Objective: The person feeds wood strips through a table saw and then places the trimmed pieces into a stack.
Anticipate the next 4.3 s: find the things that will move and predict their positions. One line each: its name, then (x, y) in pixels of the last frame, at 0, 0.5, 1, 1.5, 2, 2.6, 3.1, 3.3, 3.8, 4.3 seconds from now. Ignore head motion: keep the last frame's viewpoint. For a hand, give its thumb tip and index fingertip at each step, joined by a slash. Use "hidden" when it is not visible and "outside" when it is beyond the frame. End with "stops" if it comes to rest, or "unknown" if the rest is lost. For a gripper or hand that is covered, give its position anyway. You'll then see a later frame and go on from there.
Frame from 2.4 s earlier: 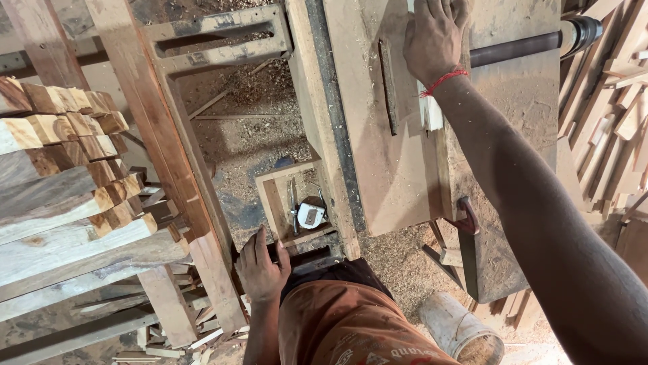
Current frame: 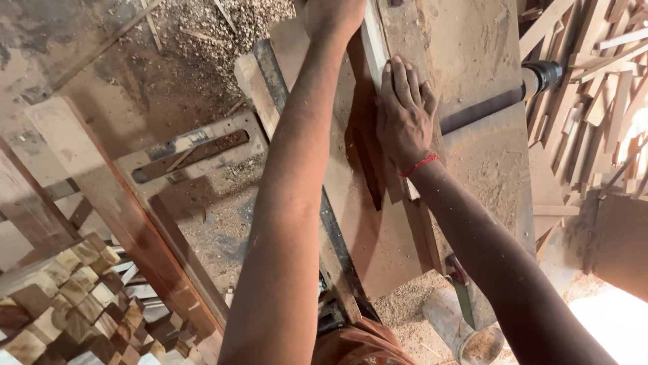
pale grooved wood strip: (374, 39) (368, 25) (373, 34) (279, 287) outside outside outside outside (167, 362) hidden
right hand: (384, 101)/(389, 69) (382, 101)/(387, 68) (390, 116)/(398, 85) (358, 320)/(324, 281) outside outside outside outside outside/(245, 352) outside

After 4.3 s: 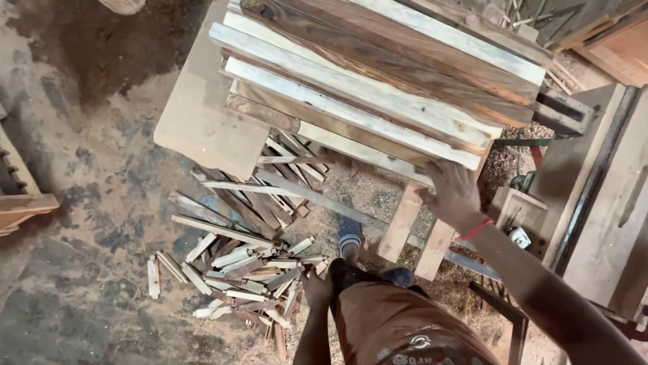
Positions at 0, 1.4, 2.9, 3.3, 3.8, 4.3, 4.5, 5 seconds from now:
brown and white wood strip with mortise slots: (334, 137) outside outside outside (548, 357) (550, 348) (565, 356) outside
left hand: (329, 269)/(310, 263) outside/(561, 348) (541, 346)/(535, 319) (545, 331)/(547, 308) (547, 311)/(549, 287) (554, 310)/(548, 279) (565, 322)/(550, 293) (581, 333)/(567, 323)
right hand: (430, 186)/(432, 162) outside outside outside outside outside outside outside

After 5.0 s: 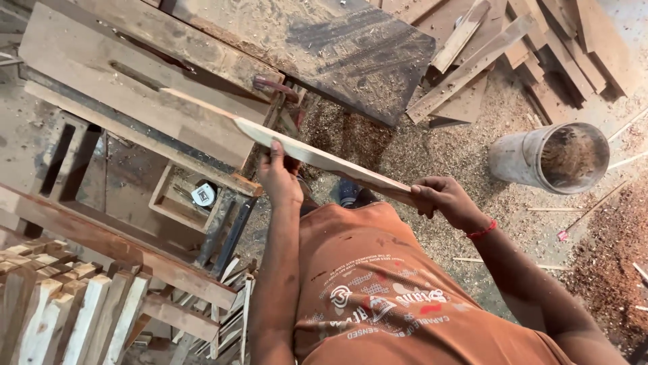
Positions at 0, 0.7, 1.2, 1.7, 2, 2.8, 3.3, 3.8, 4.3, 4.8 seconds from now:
brown and white wood strip with mortise slots: (296, 149) (274, 171) (336, 160) (333, 142) (327, 134) (306, 119) (291, 111) (281, 108) (275, 105) (267, 97)
left hand: (275, 143)/(280, 141) (240, 161)/(252, 141) (319, 152)/(319, 152) (308, 123)/(283, 119) (302, 117)/(279, 114) (283, 103)/(263, 101) (268, 95)/(251, 94) (261, 91)/(244, 92) (254, 89)/(242, 92) (242, 82)/(233, 85)
right hand: (416, 189)/(411, 196) (407, 233)/(416, 222) (420, 226)/(418, 212) (415, 190)/(417, 206) (407, 182)/(410, 196) (389, 167)/(396, 183) (373, 159)/(380, 173) (365, 154)/(371, 169) (361, 147)/(369, 163) (351, 140)/(360, 155)

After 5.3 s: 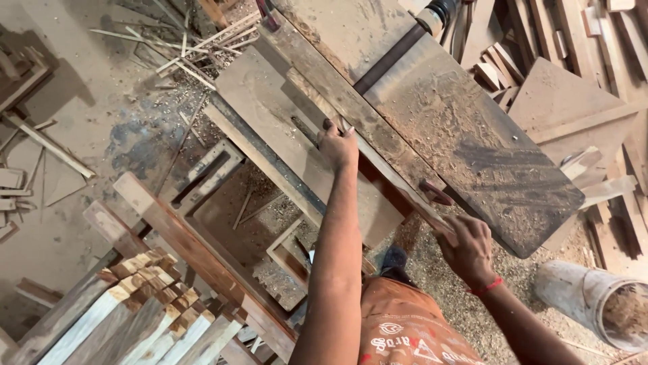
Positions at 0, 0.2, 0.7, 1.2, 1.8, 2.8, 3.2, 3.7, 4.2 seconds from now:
brown and white wood strip with mortise slots: (367, 150) (353, 139) (341, 119) (326, 115) (318, 103) (322, 97) (316, 95) stops
left hand: (352, 128)/(334, 122) (345, 125)/(328, 118) (331, 105)/(316, 98) (314, 98)/(302, 99) (310, 88)/(298, 89) (332, 97)/(320, 98) (324, 94)/(311, 94) (320, 90)/(307, 90) (318, 90)/(305, 90)
right hand: (435, 230)/(445, 214) (412, 220)/(408, 199) (403, 193)/(391, 168) (392, 184)/(376, 159) (384, 172)/(370, 150) (365, 142)/(347, 122) (358, 136)/(342, 119) (372, 173)/(349, 136) (376, 171)/(352, 138)

